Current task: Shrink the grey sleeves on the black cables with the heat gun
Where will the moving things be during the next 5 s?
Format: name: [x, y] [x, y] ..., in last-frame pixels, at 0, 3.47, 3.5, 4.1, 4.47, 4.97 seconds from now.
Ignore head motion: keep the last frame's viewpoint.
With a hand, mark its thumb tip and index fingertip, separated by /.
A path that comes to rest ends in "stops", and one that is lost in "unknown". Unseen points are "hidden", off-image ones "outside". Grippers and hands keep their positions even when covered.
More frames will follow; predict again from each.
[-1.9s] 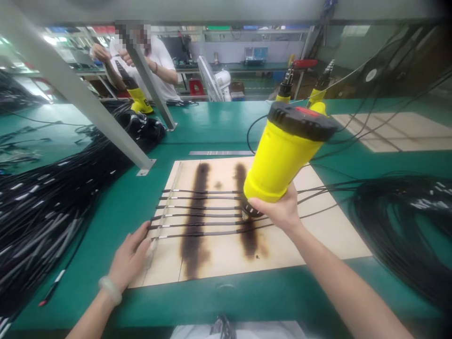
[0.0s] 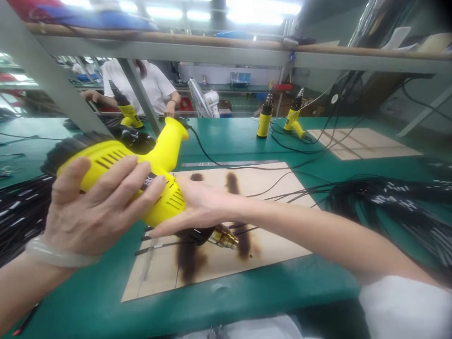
yellow heat gun: [145, 188] hidden hidden hidden [253, 159] [255, 169]
right hand: [151, 235]/[162, 196] [278, 217]/[277, 215] [280, 215]/[278, 213] unknown

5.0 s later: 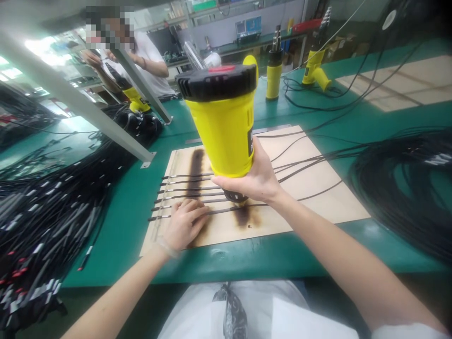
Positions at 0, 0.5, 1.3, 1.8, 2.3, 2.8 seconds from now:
yellow heat gun: [225, 130] [230, 131] [233, 133] [234, 133] [233, 131] [232, 123]
right hand: [213, 181]/[235, 143] [218, 180]/[240, 140] [222, 183]/[246, 144] [222, 182]/[246, 143] [221, 182]/[243, 143] [216, 180]/[241, 138]

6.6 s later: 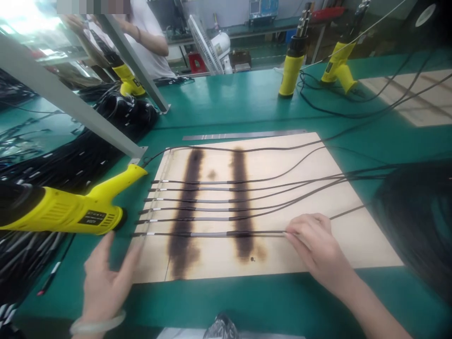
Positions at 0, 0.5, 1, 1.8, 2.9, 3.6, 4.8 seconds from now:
small bunch of black cables with grey sleeves: [213, 207] [214, 206] [211, 210] [210, 201] [219, 214] [245, 236] [256, 239]
left hand: [139, 246]/[115, 231] [177, 239]/[184, 226] [163, 223]/[170, 217] [156, 205]/[163, 207] [109, 224]/[134, 209] [191, 227]/[200, 218] [246, 243]/[259, 219]
right hand: [292, 234]/[289, 238] [291, 230]/[287, 232] [284, 222]/[277, 225] [269, 205]/[267, 189] [253, 220]/[259, 191] [326, 235]/[311, 232] [344, 241]/[323, 238]

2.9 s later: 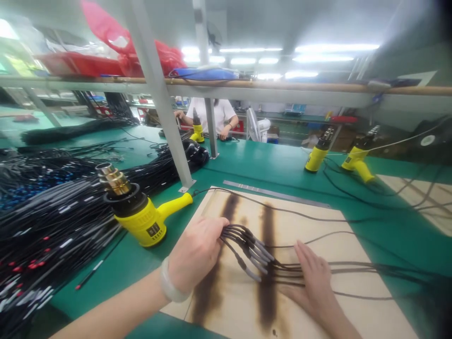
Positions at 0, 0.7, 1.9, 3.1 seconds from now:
small bunch of black cables with grey sleeves: [258, 257] [289, 292] [314, 293] [269, 289]
left hand: [216, 233]/[230, 228] [232, 260]/[238, 256] [281, 300]/[299, 275] [255, 286]/[261, 306]
right hand: [285, 278]/[296, 248] [371, 311]/[357, 301] [391, 323]/[369, 311] [320, 285]/[339, 311]

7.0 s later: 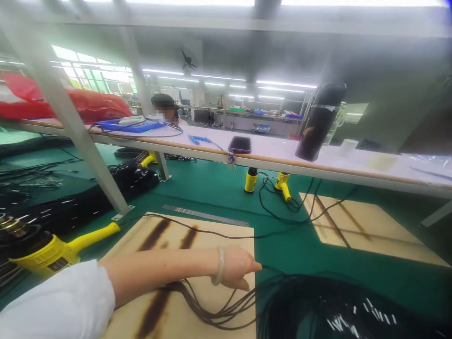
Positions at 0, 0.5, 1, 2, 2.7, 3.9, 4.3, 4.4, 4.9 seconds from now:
large bundle of black cables with white labels: [332, 306] [332, 306] [332, 306] [315, 321] outside hidden hidden hidden [321, 277]
left hand: [248, 292]/[259, 277] [258, 275]/[266, 266] outside outside [181, 301]/[183, 278] unknown

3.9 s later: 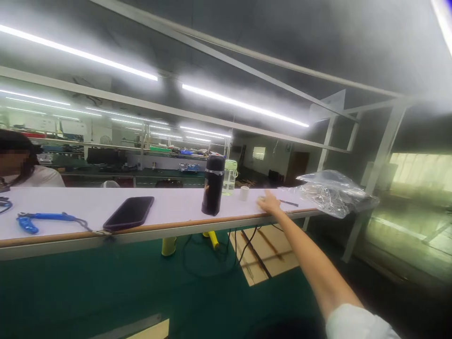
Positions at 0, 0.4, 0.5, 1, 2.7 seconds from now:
strip of clear tape: hidden hidden hidden [275, 220] outside
right hand: [259, 200]/[264, 191] [256, 196]/[261, 188] [257, 196]/[261, 188] [289, 232]/[289, 238] outside

